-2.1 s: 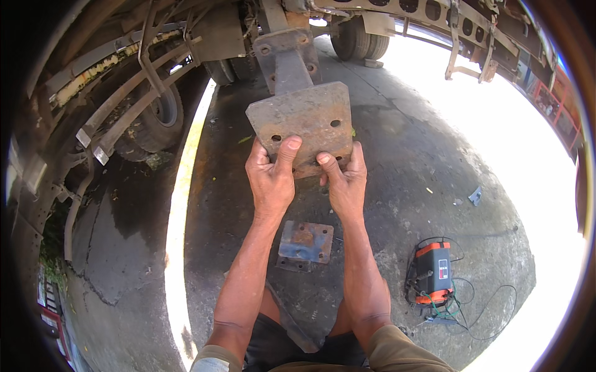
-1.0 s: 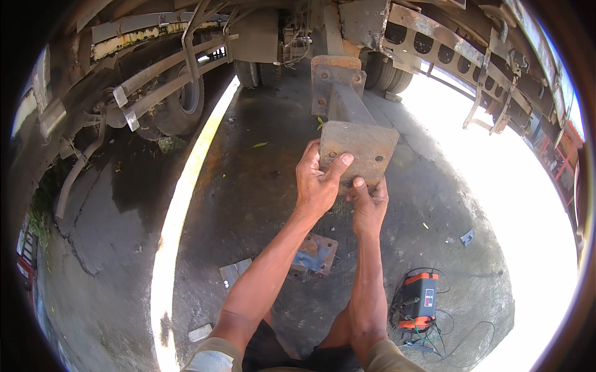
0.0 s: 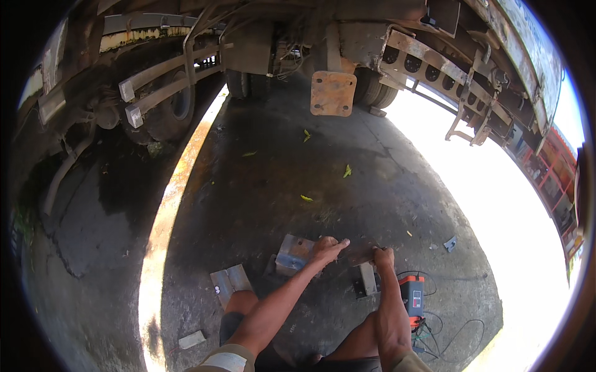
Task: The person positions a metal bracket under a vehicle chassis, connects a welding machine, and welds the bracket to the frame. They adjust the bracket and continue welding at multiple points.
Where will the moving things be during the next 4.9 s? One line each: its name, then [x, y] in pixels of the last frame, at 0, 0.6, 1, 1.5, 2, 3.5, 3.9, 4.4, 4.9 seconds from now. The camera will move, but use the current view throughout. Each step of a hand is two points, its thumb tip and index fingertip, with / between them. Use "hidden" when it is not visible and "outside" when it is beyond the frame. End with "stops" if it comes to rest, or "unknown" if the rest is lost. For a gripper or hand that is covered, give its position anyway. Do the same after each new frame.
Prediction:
grey steel bracket with end plates: [364, 272] [354, 256] [334, 225] stops
left hand: [349, 242]/[337, 252] [311, 108]/[291, 97] [320, 56]/[302, 71] [328, 55]/[312, 67] [327, 57]/[314, 68] [197, 242]/[189, 242] [233, 318]/[218, 299] [252, 326]/[232, 302] [248, 322]/[231, 299]
right hand: [374, 246]/[375, 253] [354, 227]/[353, 227] [337, 165]/[344, 165] [321, 100]/[328, 95] [322, 101]/[330, 99] [316, 99]/[325, 104] [317, 98]/[325, 101] [322, 96]/[328, 100] [326, 95]/[330, 99]

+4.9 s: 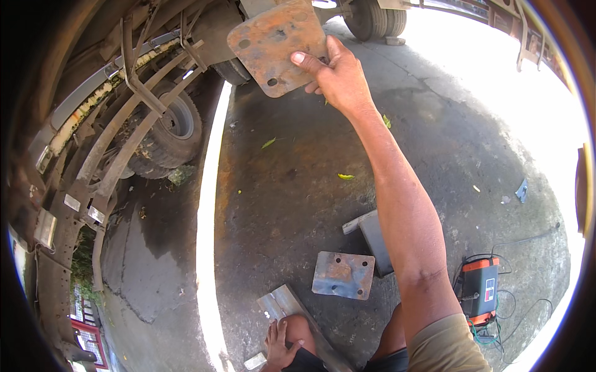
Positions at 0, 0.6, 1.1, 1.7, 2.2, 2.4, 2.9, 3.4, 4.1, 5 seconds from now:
white power strip: [255, 361] [255, 361] [255, 361] [255, 361] [255, 361] [255, 361] [255, 361] [255, 361] [246, 350] [221, 345]
ground clamp with green cable: hidden hidden [477, 331] [477, 331] [477, 331] [477, 331] [467, 338] [458, 343] [445, 350] [440, 350]
electrode holder with black cable: hidden hidden [478, 338] [478, 338] [478, 338] [478, 338] [466, 343] [455, 346] [440, 363] [445, 354]
left hand: [304, 342]/[284, 321] [302, 340]/[284, 319] [293, 339]/[279, 320] [286, 340]/[273, 321] [262, 366]/[268, 365] outside/[280, 370] outside [272, 369]/outside [252, 355]/[241, 345] [215, 330]/[210, 326]
right hand: [293, 54]/[310, 54] [295, 45]/[311, 36] [382, 265]/[392, 278] outside [454, 357]/[464, 349] [470, 350]/[483, 333] [485, 331]/[495, 313] [456, 350]/[460, 346] [448, 340]/[450, 339] [487, 236]/[489, 240]

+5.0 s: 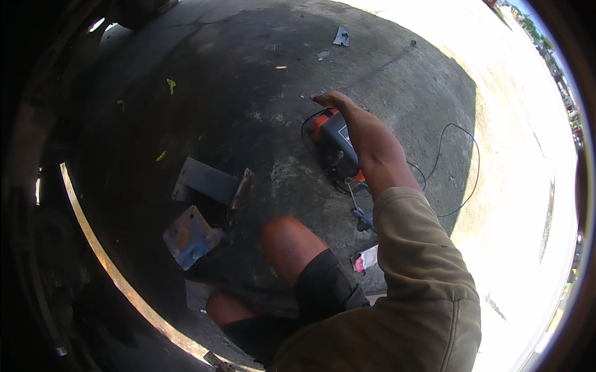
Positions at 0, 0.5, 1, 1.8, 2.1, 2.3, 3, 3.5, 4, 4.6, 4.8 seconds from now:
white power strip: [218, 361] [188, 353] [197, 351] [206, 326] [195, 313] [190, 307] [184, 311] [184, 314] [184, 312] stops
black power cord with plug: [359, 80] [330, 67] [189, 35] [119, 309] [153, 338] [149, 329] [172, 316] [182, 315] [183, 310] [177, 294] [178, 292]
left hand: [200, 355]/[199, 355] [183, 352]/[187, 348] [193, 356]/[198, 350] [195, 335]/[204, 325] [183, 324]/[193, 314] [178, 321]/[187, 308] [173, 329]/[179, 315] [174, 333]/[179, 318] [174, 332]/[177, 317] [170, 329]/[172, 313] [170, 328]/[174, 314]
right hand: [321, 96]/[330, 97] [302, 95]/[311, 89] [207, 29]/[211, 31] [108, 283]/[111, 262] [153, 326]/[146, 310] [153, 322]/[149, 311] [170, 315]/[163, 313] [182, 328]/[175, 322] [182, 328]/[175, 323] [172, 319]/[165, 312] [173, 318]/[166, 312]

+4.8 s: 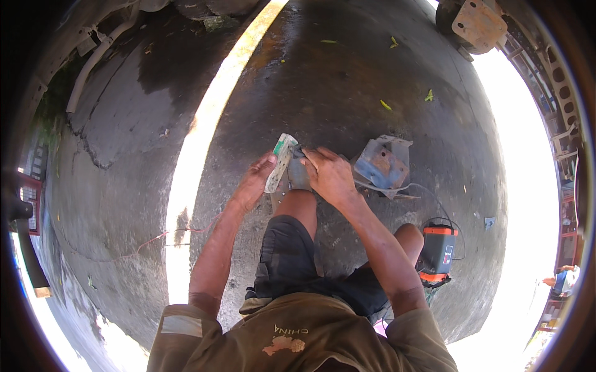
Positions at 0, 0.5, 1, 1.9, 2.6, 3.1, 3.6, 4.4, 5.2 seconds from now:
white power strip: [280, 163] [258, 149] [284, 155] stops
black power cord with plug: [300, 153] [312, 166] [367, 184] stops
ground clamp with green cable: [397, 292] [397, 292] [398, 289] [383, 298] [422, 260] hidden [554, 271] [476, 174] [569, 133]
left hand: [274, 154]/[281, 154] [266, 146]/[262, 143] [253, 127]/[251, 130] [242, 145]/[241, 147] [246, 150]/[246, 147] [260, 138]/[260, 134] [288, 132]/[288, 123] [460, 229]/[466, 192] [448, 220]/[450, 202]
right hand: [304, 162]/[306, 152] [289, 152]/[293, 143] [396, 285]/[395, 290] [374, 297]/[377, 296] [417, 270]/[424, 268] unknown

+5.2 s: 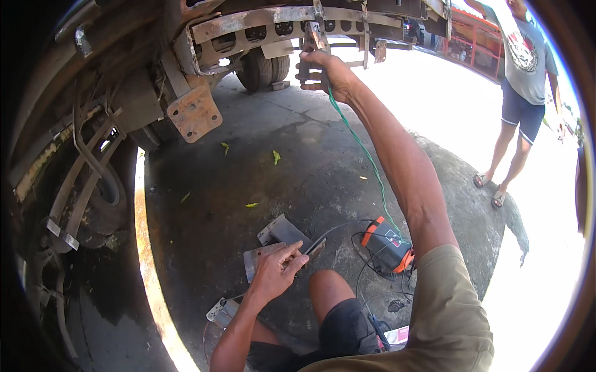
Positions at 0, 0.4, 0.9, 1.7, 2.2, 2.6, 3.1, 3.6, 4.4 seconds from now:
steel bracket with blue rusty plate: [259, 261] [259, 261] [259, 261] [259, 261] [259, 261] [259, 261] [263, 266] [231, 258] [234, 262]
orange and black welding machine: [387, 246] [387, 246] [387, 246] [387, 246] [387, 246] [387, 246] [383, 238] [377, 233] [359, 222]
ground clamp with green cable: [316, 48] [312, 37] [307, 28] hidden hidden hidden hidden hidden hidden
left hand: [306, 257]/[300, 241] [269, 310]/[264, 301] [261, 319]/[256, 312] [260, 334]/[257, 327] [266, 317]/[258, 307] [268, 266]/[254, 243] [267, 261]/[257, 250] [224, 248]/[217, 255] [225, 250]/[213, 260]
right hand: [303, 59]/[300, 62] [302, 43]/[299, 48] [291, 37]/[293, 46] [354, 193]/[367, 196] [370, 253]/[380, 253] [424, 296]/[420, 290] [381, 253]/[387, 223] [378, 248]/[384, 220] [375, 225]/[351, 210]

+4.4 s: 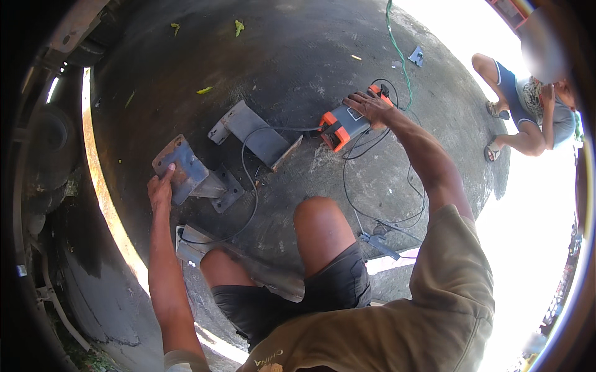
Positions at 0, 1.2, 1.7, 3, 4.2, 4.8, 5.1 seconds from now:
electrode holder with black cable: [380, 246] [380, 246] [380, 246] [380, 246] [380, 246] [378, 229] [378, 234]
left hand: [173, 164]/[163, 177] [168, 166]/[160, 179] [174, 166]/[161, 178] [182, 159]/[167, 170] [174, 254]/[163, 252] [172, 248]/[160, 244] [185, 259]/[177, 258]
right hand: [371, 126]/[342, 100] [384, 114]/[391, 100] [352, 170]/[355, 164] [344, 154]/[349, 124] [336, 230]/[340, 229] [385, 224]/[381, 214] [383, 242]/[385, 230]

